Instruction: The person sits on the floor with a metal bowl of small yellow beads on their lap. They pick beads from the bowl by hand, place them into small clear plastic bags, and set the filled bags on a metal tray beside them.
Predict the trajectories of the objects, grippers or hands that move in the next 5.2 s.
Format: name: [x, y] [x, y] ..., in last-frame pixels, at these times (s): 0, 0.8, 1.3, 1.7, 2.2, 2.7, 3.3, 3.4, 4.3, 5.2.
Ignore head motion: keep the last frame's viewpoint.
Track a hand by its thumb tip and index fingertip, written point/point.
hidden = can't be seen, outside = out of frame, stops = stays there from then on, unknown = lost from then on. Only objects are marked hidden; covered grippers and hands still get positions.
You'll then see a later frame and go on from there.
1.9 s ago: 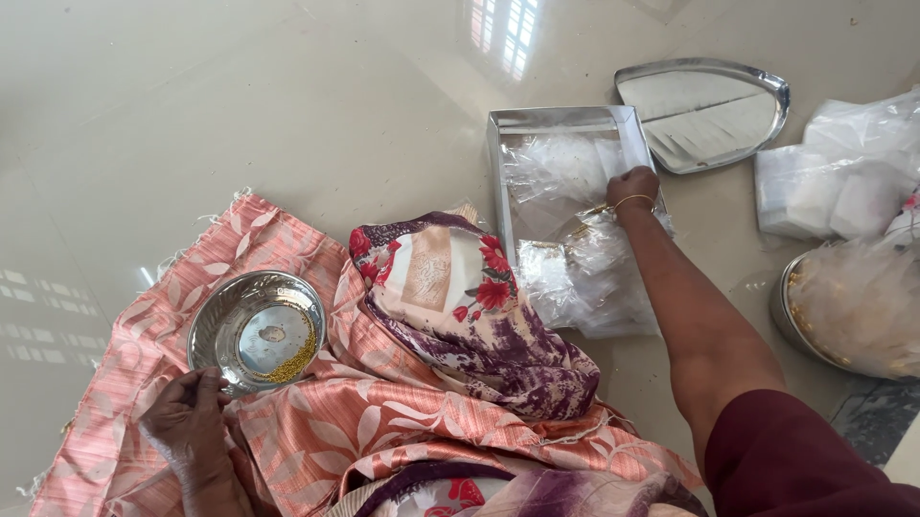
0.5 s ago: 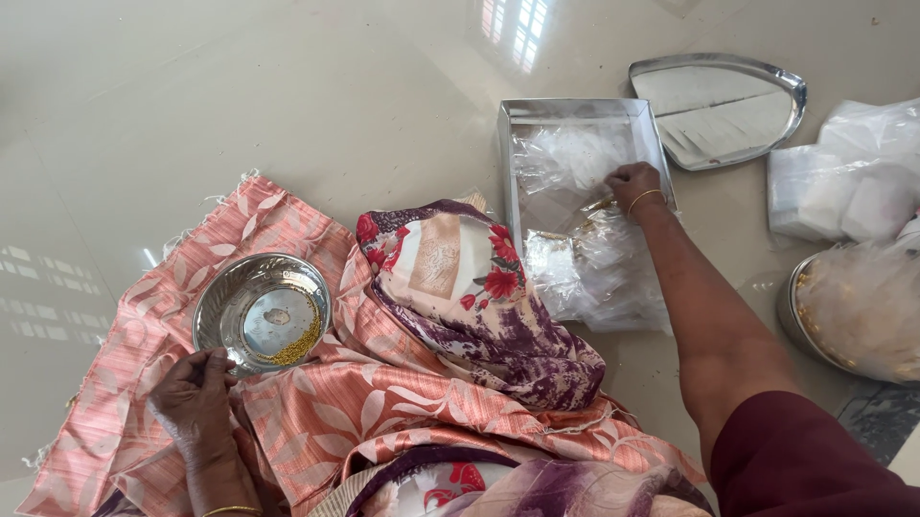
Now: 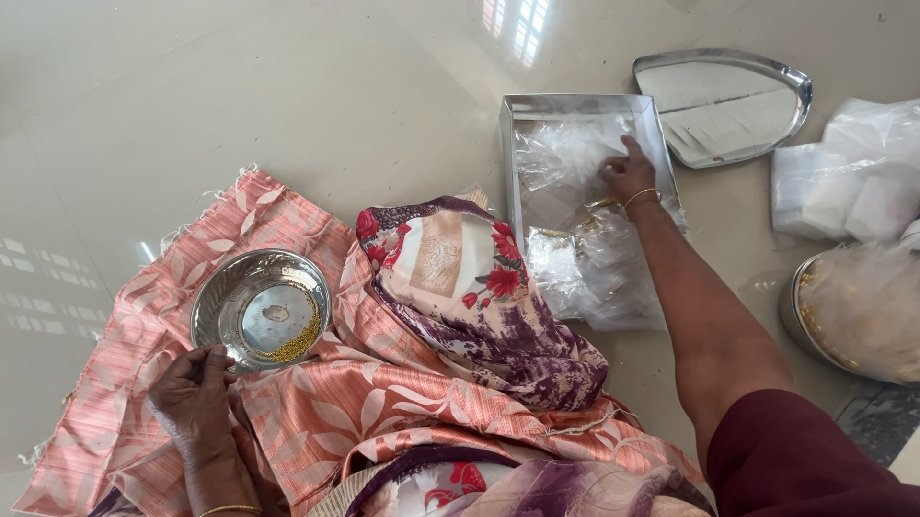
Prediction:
round steel bowl: [260, 310] [260, 310] [260, 310] [260, 310] [260, 310] [260, 310] [260, 310] [260, 310] [292, 278] [258, 295]
small clear plastic bag: hidden [588, 173] [574, 162] [301, 244] [257, 308] [257, 308] [271, 314] [269, 312] [245, 308] [220, 304]
small yellow beads: [298, 342] [298, 342] [298, 342] [298, 342] [298, 342] [298, 342] [298, 342] [298, 342] [318, 316] [321, 309]
left hand: [221, 348]/[221, 347] [222, 346]/[224, 346] [232, 336]/[237, 334] [258, 312]/[268, 298] [235, 308]/[241, 307] [233, 307]/[232, 312] [247, 312]/[248, 322] [240, 318]/[239, 323] [220, 311]/[218, 314] [212, 318]/[202, 305]
right hand: [607, 164]/[621, 136] [601, 177]/[599, 159] [590, 156]/[604, 131] [320, 238]/[304, 207] [249, 275]/[238, 263] [253, 273]/[251, 269] [263, 290]/[268, 290] [263, 280]/[270, 275] [340, 242]/[346, 232] [300, 288]/[290, 289]

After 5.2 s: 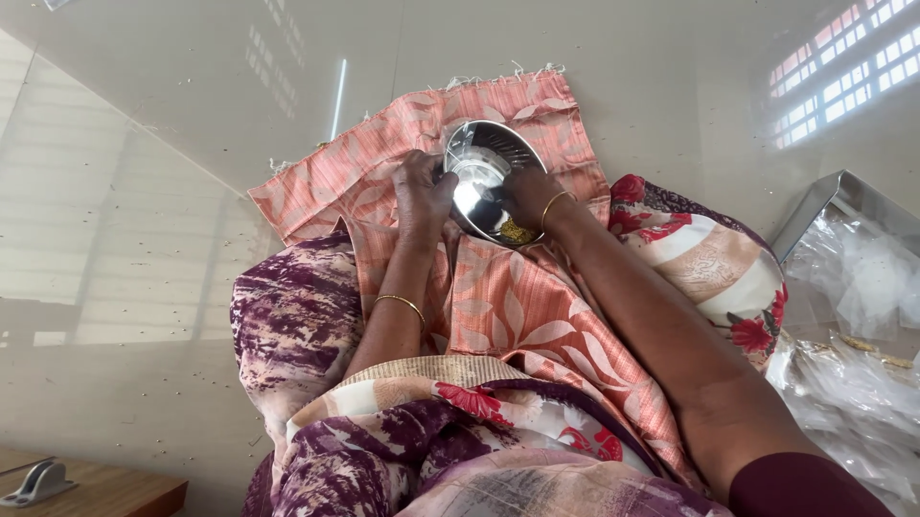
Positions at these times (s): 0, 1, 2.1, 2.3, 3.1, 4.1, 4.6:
small clear plastic bag: [463, 169] [475, 186] [495, 206] [495, 202] [481, 196] [721, 324] [716, 316]
small yellow beads: [513, 228] [517, 194] [502, 187] [509, 178] stops
left hand: [451, 176]/[451, 162] [446, 167]/[455, 166] [491, 217]/[492, 200] [486, 207]/[490, 194] [495, 202]/[492, 159] [469, 223]/[469, 216] [458, 223]/[458, 216]
right hand: [506, 200]/[496, 196] [509, 181]/[504, 192] [501, 186]/[501, 178] [501, 174]/[507, 171] [508, 205]/[502, 195] [754, 329]/[745, 323] [857, 281]/[878, 276]

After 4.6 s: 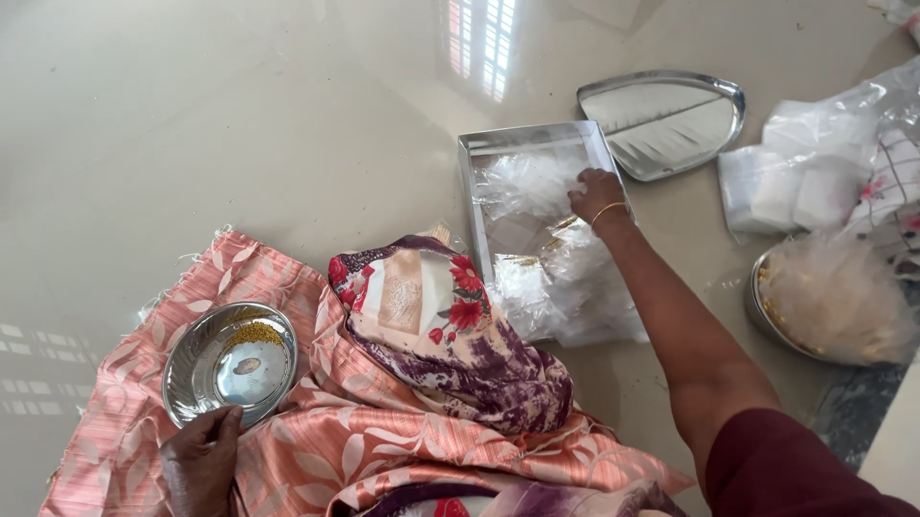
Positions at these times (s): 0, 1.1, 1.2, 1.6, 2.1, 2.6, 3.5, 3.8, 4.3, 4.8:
small clear plastic bag: [565, 184] [475, 132] [427, 147] [252, 327] [231, 371] [203, 370] [196, 372] [204, 383] [215, 393] [238, 381]
left hand: [238, 414]/[235, 407] [248, 399]/[247, 394] [250, 395]/[251, 388] [212, 392]/[216, 387] [202, 382]/[214, 376] [180, 398]/[193, 387] [185, 404]/[195, 391] [190, 389]/[194, 384] [199, 400]/[150, 364] [214, 396]/[205, 369]
right hand: [572, 192]/[580, 179] [517, 151]/[508, 156] [452, 166]/[443, 171] [258, 297]/[263, 308] [240, 325]/[241, 338] [242, 341]/[247, 356] [241, 351]/[246, 368] [244, 360]/[261, 370] [226, 433]/[189, 389] [249, 350]/[241, 353]

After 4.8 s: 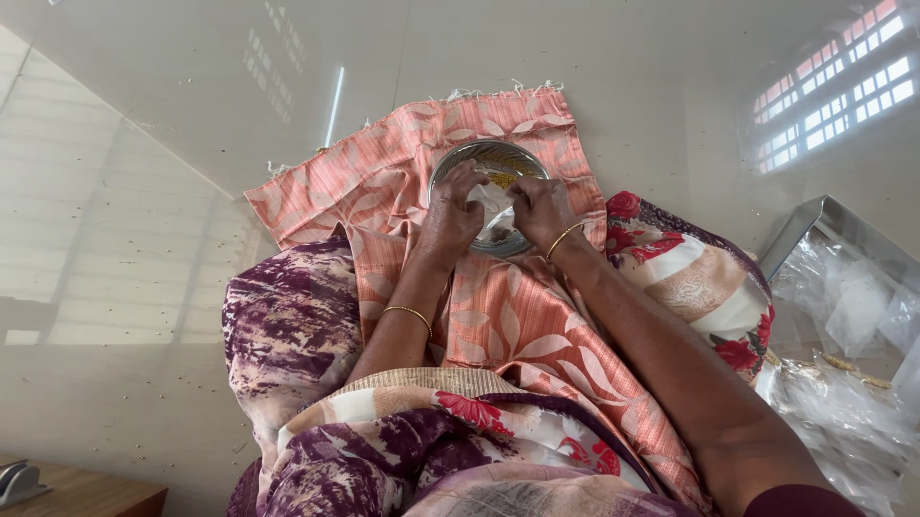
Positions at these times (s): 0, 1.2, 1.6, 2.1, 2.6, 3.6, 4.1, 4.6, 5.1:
round steel bowl: [490, 198] [501, 165] [490, 180] [495, 196] stops
small clear plastic bag: [493, 210] [475, 171] [464, 178] [470, 191] [467, 193] [487, 202] [490, 207] [491, 209] [506, 205]
small yellow beads: [503, 180] [526, 201] [512, 219] hidden hidden [532, 206] stops
left hand: [471, 205]/[486, 181] [471, 170]/[478, 163] [461, 170]/[460, 169] [462, 186]/[459, 187] [441, 184]/[442, 164] [469, 183]/[465, 188] [472, 187]/[468, 189] [494, 169]/[472, 189] [474, 181]/[475, 163]
right hand: [519, 195]/[510, 192] [553, 179]/[565, 187] [532, 178]/[529, 178] [484, 248]/[497, 241] [489, 257]/[476, 256] [526, 187]/[504, 188] [516, 189]/[484, 190] [509, 203]/[500, 199] [537, 192]/[541, 187]

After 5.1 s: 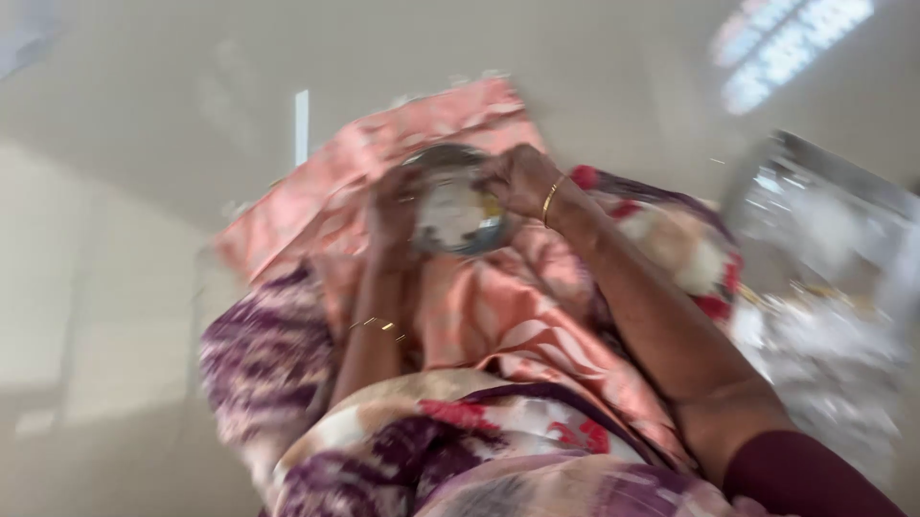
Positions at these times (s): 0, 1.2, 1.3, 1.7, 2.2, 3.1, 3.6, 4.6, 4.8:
small clear plastic bag: hidden hidden hidden [837, 203] [855, 176] [798, 184] [472, 161] [436, 207] [434, 207]
left hand: [423, 191]/[420, 173] [358, 221]/[356, 222] [356, 223]/[354, 222] [361, 222]/[359, 218] [381, 214]/[379, 212] [390, 215]/[391, 211] [414, 190]/[427, 184] [419, 187]/[402, 182] [422, 187]/[397, 180]
right hand: [481, 190]/[484, 183] [785, 238]/[819, 216] [785, 232]/[822, 216] [832, 230]/[837, 225] [861, 196]/[856, 202] [818, 174]/[805, 184] [495, 141]/[493, 156] [459, 198]/[469, 196] [453, 202]/[468, 200]

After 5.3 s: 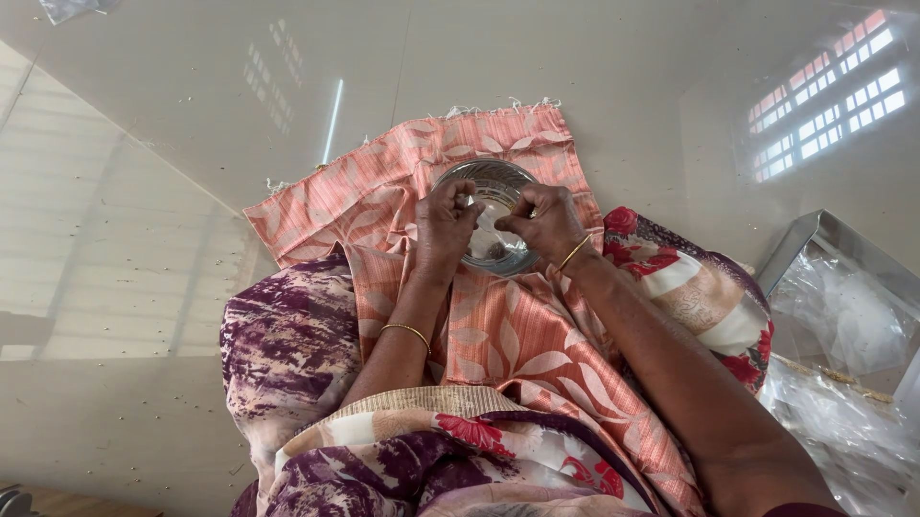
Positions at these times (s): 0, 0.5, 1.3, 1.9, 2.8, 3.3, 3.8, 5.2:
small clear plastic bag: [489, 225] [501, 221] [487, 215] [465, 191] [455, 146] [452, 143] [450, 142] [495, 232]
small yellow beads: [529, 224] [529, 224] [529, 224] [529, 216] hidden hidden [498, 243] [505, 215]
left hand: [485, 204]/[476, 189] [481, 215]/[498, 210] [456, 205]/[471, 179] [442, 207]/[433, 172] [445, 199]/[451, 171] [441, 196]/[442, 179] [440, 176]/[436, 176] [476, 228]/[486, 215]
right hand: [495, 224]/[516, 222] [527, 192]/[533, 195] [534, 171]/[545, 179] [551, 195]/[556, 199] [504, 220]/[500, 206] [490, 267]/[485, 263] [486, 221]/[483, 236] [518, 201]/[498, 203]

